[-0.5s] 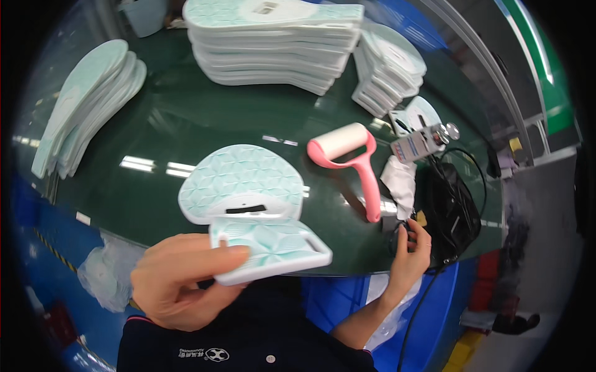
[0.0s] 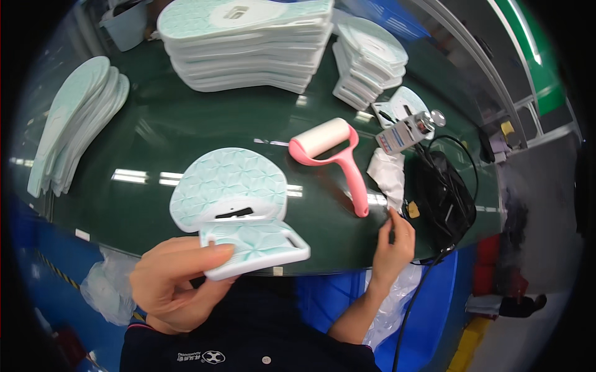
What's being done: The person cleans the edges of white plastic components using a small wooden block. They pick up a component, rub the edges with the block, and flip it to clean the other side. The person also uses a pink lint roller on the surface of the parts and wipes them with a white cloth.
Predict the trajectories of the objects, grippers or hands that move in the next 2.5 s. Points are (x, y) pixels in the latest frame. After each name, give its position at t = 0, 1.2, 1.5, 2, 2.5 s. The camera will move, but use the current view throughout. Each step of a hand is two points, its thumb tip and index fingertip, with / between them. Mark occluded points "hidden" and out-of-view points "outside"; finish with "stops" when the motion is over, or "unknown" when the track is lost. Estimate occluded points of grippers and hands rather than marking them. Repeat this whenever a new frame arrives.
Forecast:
left hand: (237, 269)/(222, 247) (264, 290)/(255, 265) (266, 292)/(256, 265) (267, 289)/(259, 266) (267, 287)/(258, 265)
right hand: (390, 223)/(396, 213) (280, 306)/(323, 295) (277, 311)/(316, 304) (278, 294)/(312, 294) (280, 288)/(311, 293)

